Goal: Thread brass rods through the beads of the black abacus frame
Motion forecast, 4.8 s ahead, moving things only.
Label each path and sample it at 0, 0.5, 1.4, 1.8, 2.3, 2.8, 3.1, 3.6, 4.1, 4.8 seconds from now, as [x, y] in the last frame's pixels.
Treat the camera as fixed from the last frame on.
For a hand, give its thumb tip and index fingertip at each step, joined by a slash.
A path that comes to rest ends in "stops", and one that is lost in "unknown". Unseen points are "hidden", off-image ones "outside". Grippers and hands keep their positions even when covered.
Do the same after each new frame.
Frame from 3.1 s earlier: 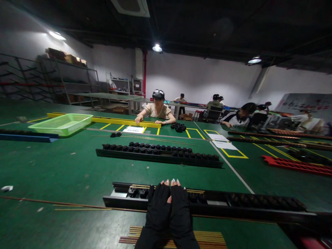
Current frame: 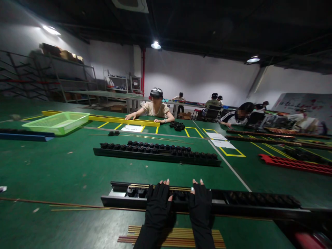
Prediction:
left hand: [167, 196]/[170, 183] [167, 195]/[169, 182] [169, 196]/[169, 183] [167, 195]/[169, 183] [165, 194]/[168, 182] [163, 195]/[171, 183] [164, 194]/[168, 180] [159, 194]/[160, 181] [151, 189]/[152, 178] [143, 190]/[146, 179]
right hand: [193, 191]/[193, 182] [185, 192]/[187, 182] [178, 192]/[181, 182] [174, 191]/[176, 180] [170, 193]/[170, 181] [167, 195]/[166, 181] [168, 194]/[166, 182] [167, 194]/[168, 183] [170, 194]/[168, 181] [170, 195]/[168, 183]

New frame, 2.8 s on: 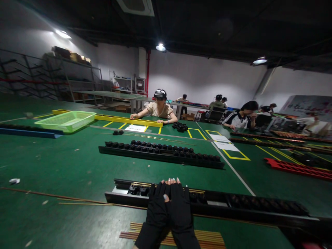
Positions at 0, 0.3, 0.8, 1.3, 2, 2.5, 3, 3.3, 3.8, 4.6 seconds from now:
left hand: [164, 196]/[172, 183] [165, 195]/[170, 181] [161, 194]/[162, 181] [152, 189]/[154, 178] [145, 189]/[148, 179] [142, 187]/[142, 174] [146, 189]/[147, 175] [149, 189]/[151, 178] [155, 191]/[156, 177] [166, 194]/[163, 178]

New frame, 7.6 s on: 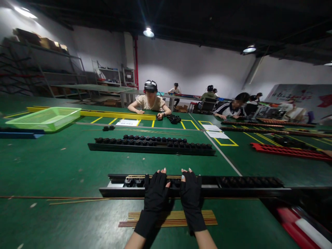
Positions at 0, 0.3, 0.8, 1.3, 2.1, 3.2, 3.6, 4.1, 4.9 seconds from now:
right hand: [184, 179]/[182, 172] [184, 179]/[183, 171] [189, 178]/[189, 170] [185, 180]/[188, 170] [175, 182]/[175, 172] [171, 183]/[171, 171] [171, 184]/[171, 173] [172, 185]/[168, 173] [170, 185]/[166, 173]

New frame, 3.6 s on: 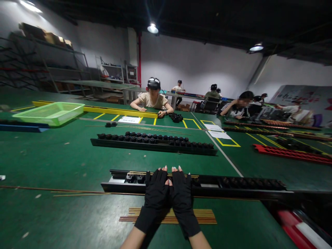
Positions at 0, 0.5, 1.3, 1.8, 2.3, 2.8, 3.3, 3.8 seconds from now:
left hand: [166, 181]/[168, 169] [165, 181]/[168, 169] [164, 181]/[169, 170] [162, 179]/[162, 167] [159, 180]/[160, 168] [154, 179]/[154, 166] [153, 179]/[155, 167] [150, 177]/[151, 165]

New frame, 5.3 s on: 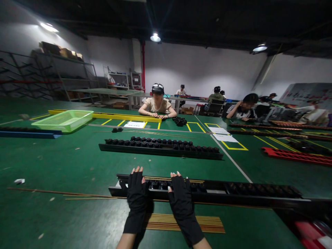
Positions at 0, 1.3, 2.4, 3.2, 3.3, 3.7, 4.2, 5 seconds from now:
left hand: [143, 178]/[143, 168] [150, 179]/[150, 168] [157, 183]/[158, 169] [164, 185]/[164, 170] [166, 185]/[167, 172] [167, 186]/[169, 174] [169, 186]/[170, 173] [170, 187]/[171, 174]

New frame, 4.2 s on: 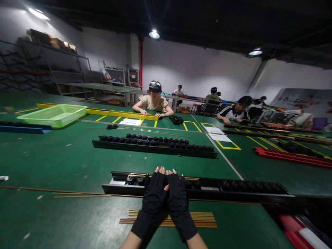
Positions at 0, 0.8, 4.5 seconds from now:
left hand: [164, 186]/[165, 172] [165, 187]/[167, 173] [125, 226]/[122, 231]

